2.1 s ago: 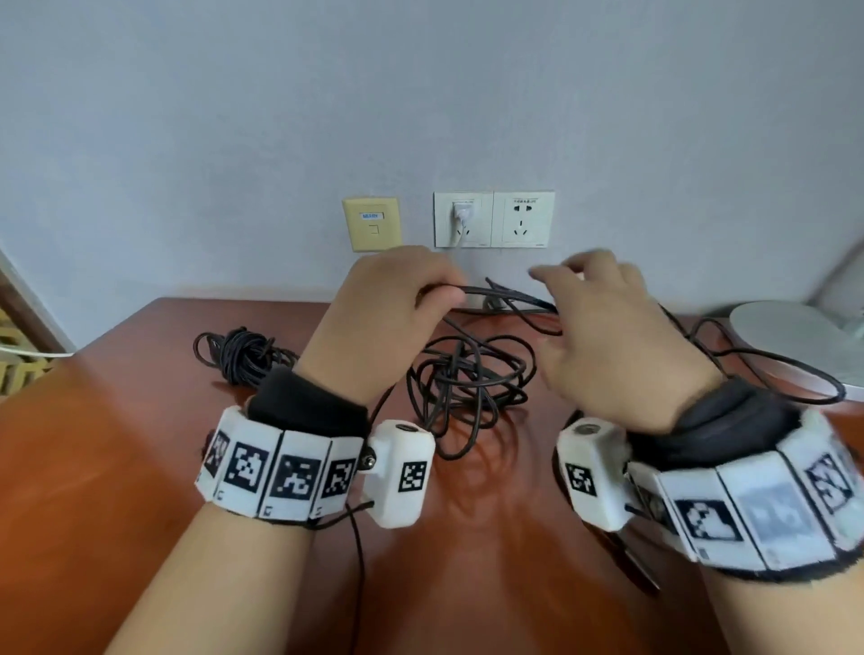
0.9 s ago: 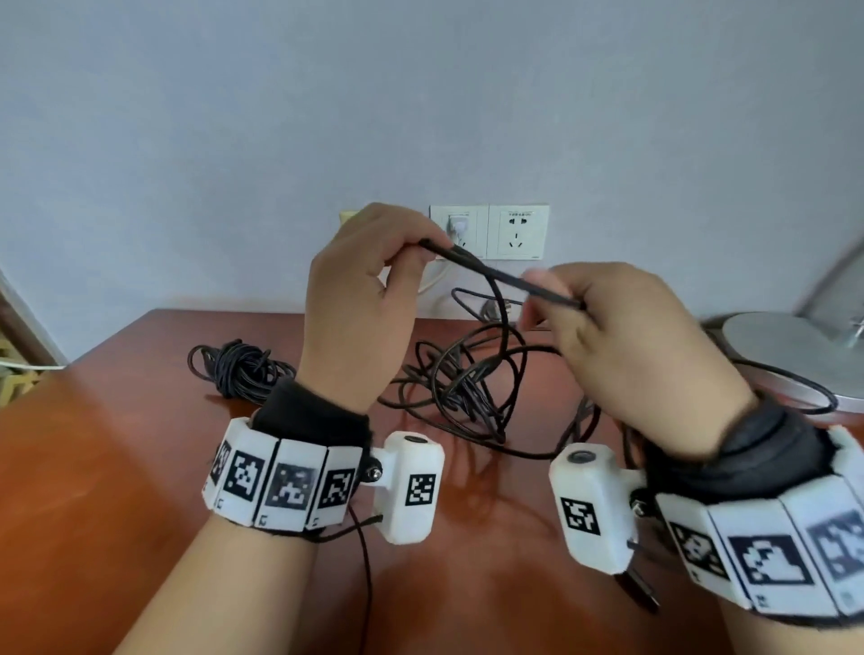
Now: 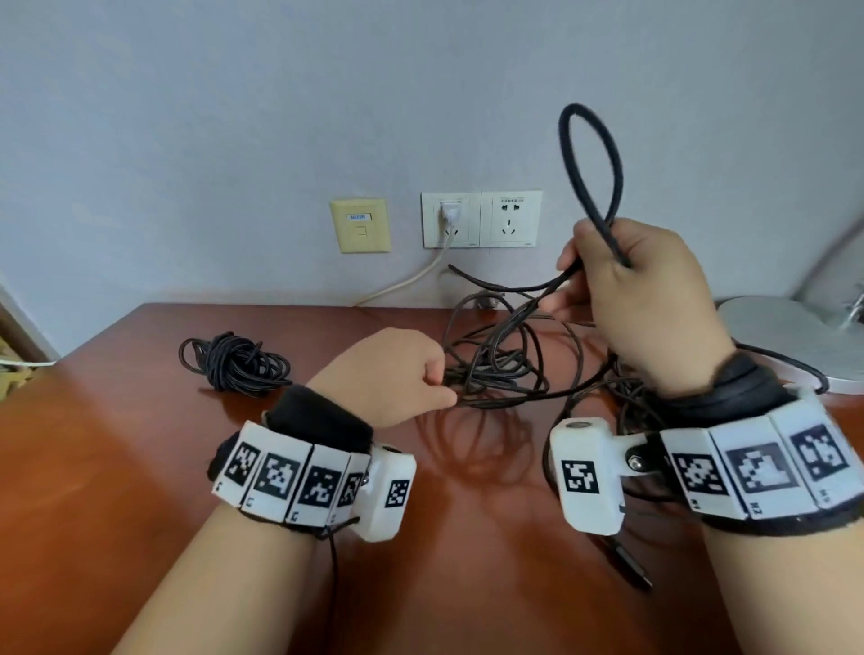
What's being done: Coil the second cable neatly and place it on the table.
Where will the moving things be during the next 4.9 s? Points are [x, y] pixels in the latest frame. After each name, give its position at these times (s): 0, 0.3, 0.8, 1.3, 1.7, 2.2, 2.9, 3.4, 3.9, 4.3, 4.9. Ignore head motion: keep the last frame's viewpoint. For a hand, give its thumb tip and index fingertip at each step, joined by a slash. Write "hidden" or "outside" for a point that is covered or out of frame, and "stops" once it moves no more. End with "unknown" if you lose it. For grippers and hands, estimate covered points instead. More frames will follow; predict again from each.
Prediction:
long tangled black cable: [499, 354] [524, 347] [452, 334] [437, 361] [471, 318] [484, 324] [479, 338] [440, 371] [415, 335] [477, 355] [475, 341]
left hand: [455, 390]/[427, 391] [522, 350]/[520, 303] [397, 312]/[395, 339] [411, 336]/[406, 355] [431, 312]/[420, 323] [455, 297]/[451, 250] [456, 304]/[444, 308] [458, 337]/[443, 331] [325, 261]/[339, 313] [449, 267]/[461, 196] [394, 217]/[378, 248]
right hand: [583, 219]/[565, 266] [569, 228]/[554, 272] [606, 233]/[593, 265] [434, 344]/[431, 309] [566, 247]/[543, 273] [586, 226]/[561, 246] [590, 262]/[567, 265] [444, 337]/[440, 321] [605, 187]/[581, 235] [539, 228]/[514, 261] [676, 144]/[636, 178]

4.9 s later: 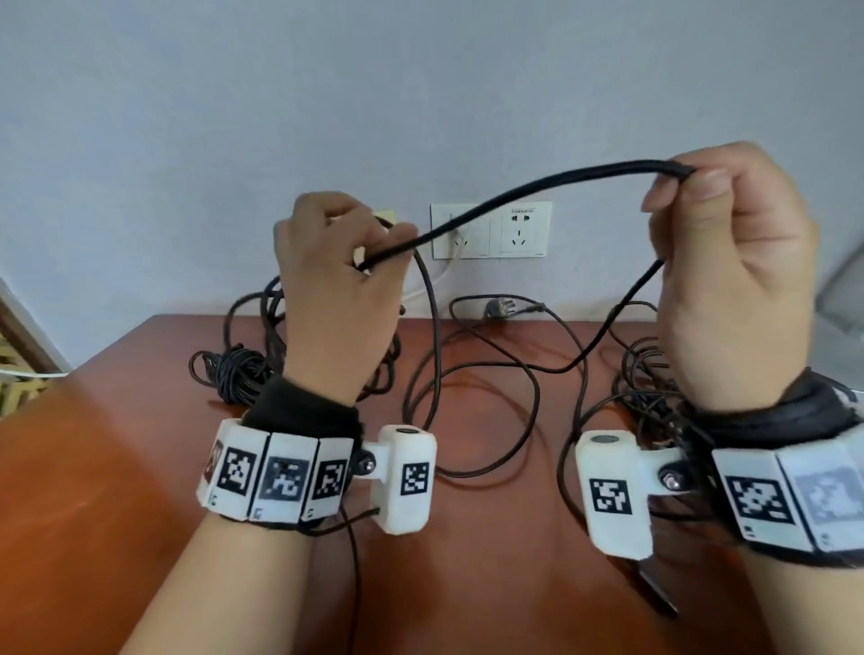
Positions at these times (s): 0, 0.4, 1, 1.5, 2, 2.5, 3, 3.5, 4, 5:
long tangled black cable: [493, 358] [499, 383] [493, 364] [478, 360] [472, 367] [496, 383] [482, 335] [501, 330] [470, 321] [510, 348]
left hand: [408, 231]/[391, 263] [481, 362]/[470, 370] [430, 316]/[427, 310] [437, 233]/[478, 237] [462, 308]/[442, 340] [494, 333]/[490, 332] [475, 289]/[483, 247] [514, 367]/[505, 405] [487, 369]/[462, 397] [502, 322]/[461, 332]
right hand: [703, 158]/[661, 193] [631, 295]/[592, 303] [610, 253]/[595, 267] [561, 251]/[539, 272] [661, 221]/[633, 223] [510, 312]/[500, 308] [586, 227]/[562, 240] [583, 250]/[558, 254] [545, 289]/[529, 295] [556, 291]/[541, 293]

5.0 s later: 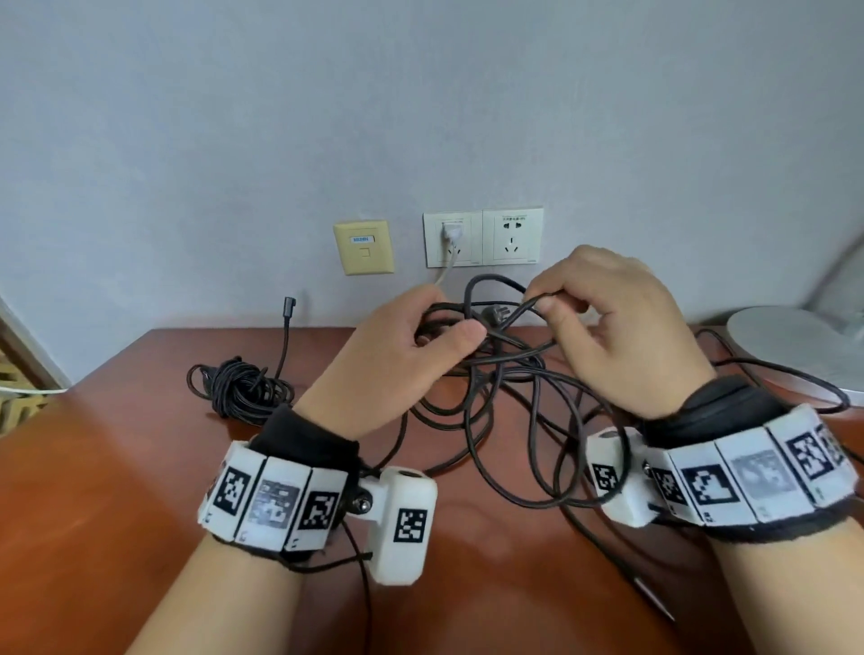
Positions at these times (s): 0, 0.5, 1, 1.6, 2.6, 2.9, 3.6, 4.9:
long tangled black cable: [499, 358] [504, 385] [490, 361] [498, 347] [508, 326] [511, 347] [512, 373] [489, 331]
left hand: [490, 332]/[450, 343] [508, 372]/[510, 312] [455, 361]/[457, 297] [438, 304]/[468, 267] [359, 277]/[361, 275] [393, 308]/[372, 253] [433, 322]/[423, 363] [440, 308]/[392, 343]
right hand: [543, 300]/[529, 302] [509, 318]/[500, 330] [565, 276]/[555, 293] [562, 295]/[556, 300] [594, 266]/[611, 282] [552, 295]/[571, 309] [548, 314]/[556, 321] [611, 251]/[630, 275]

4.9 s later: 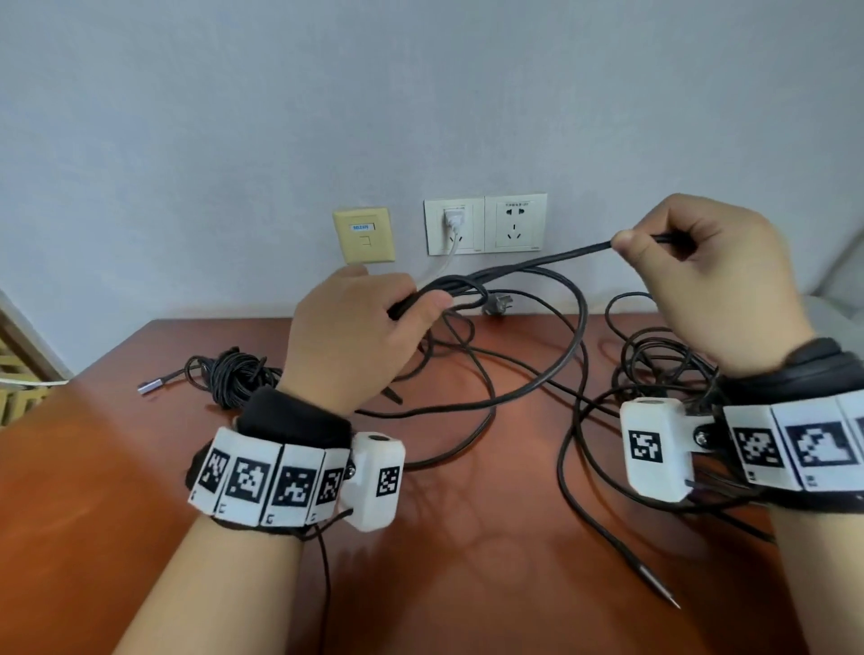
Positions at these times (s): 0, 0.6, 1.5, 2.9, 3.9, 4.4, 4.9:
long tangled black cable: [493, 317] [499, 347] [490, 349] [491, 318] [497, 350] [479, 331] [487, 333]
left hand: [442, 294]/[393, 331] [489, 329]/[499, 324] [474, 314]/[485, 315] [470, 314]/[456, 335] [497, 328]/[516, 316] [489, 309]/[464, 300] [456, 307]/[465, 280]
right hand: [619, 234]/[637, 259] [503, 326]/[508, 331] [501, 320]/[506, 329] [550, 274]/[553, 293] [530, 270]/[514, 298] [539, 273]/[533, 301] [506, 318]/[517, 354]

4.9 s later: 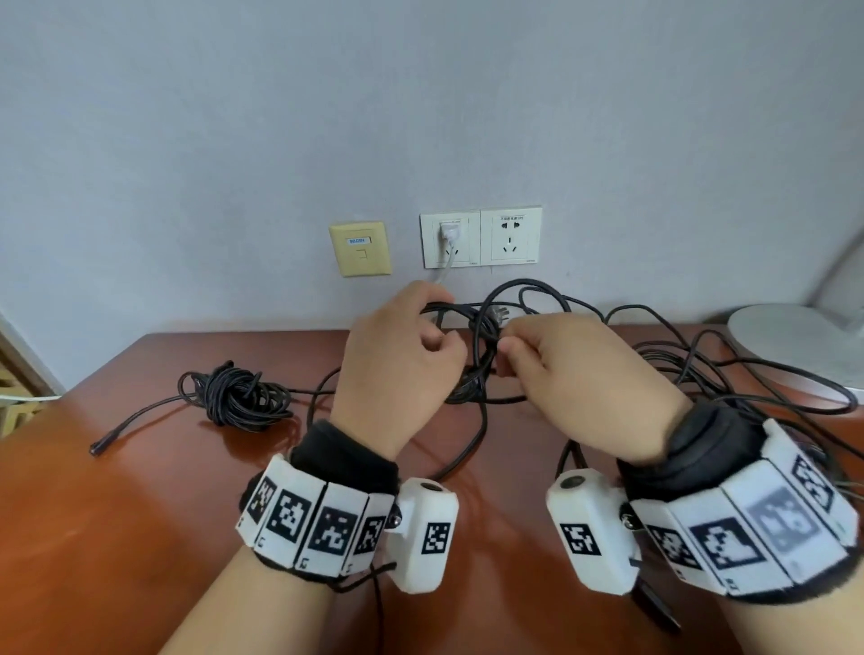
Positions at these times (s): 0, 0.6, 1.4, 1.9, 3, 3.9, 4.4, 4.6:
long tangled black cable: [483, 348] [480, 350] [540, 297] [538, 303] [558, 318] [488, 333] [460, 333] [477, 332]
left hand: [452, 322]/[461, 296] [448, 296]/[455, 312] [483, 334]/[454, 274] [408, 288]/[408, 272] [309, 242]/[354, 261] [501, 338]/[505, 284] [436, 332]/[433, 318] [419, 310]/[422, 342]
right hand: [502, 333]/[514, 370] [475, 355]/[512, 370] [578, 253]/[590, 315] [593, 272]/[574, 306] [644, 266]/[636, 298] [497, 303]/[501, 352] [532, 279]/[519, 326] [590, 250]/[567, 291]

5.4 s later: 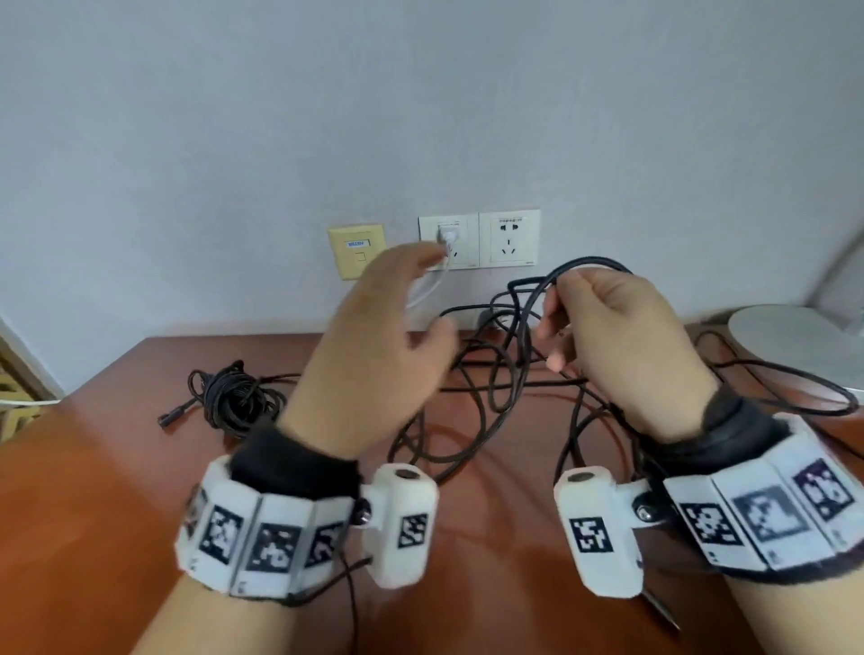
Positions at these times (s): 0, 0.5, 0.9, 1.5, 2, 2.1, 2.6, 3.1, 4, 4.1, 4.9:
long tangled black cable: [502, 354] [475, 349] [486, 338] [483, 340] [458, 343] [458, 357] [475, 340] [490, 321] [491, 321] [489, 323] [503, 320]
left hand: [447, 319]/[453, 248] [431, 334]/[448, 334] [464, 322]/[461, 340] [473, 323]/[460, 332] [375, 267]/[405, 299] [360, 261]/[393, 289] [410, 306]/[438, 296] [493, 347]/[472, 326] [509, 361]/[490, 367] [508, 361]/[475, 382] [518, 330]/[501, 311]
right hand: [565, 275]/[547, 318] [565, 268]/[572, 309] [577, 315]/[552, 337] [538, 286]/[532, 335] [545, 314]/[523, 354] [545, 347]/[511, 377] [541, 310]/[518, 352] [530, 303]/[511, 336] [515, 312]/[509, 337] [520, 304]/[515, 329] [523, 310]/[544, 344]

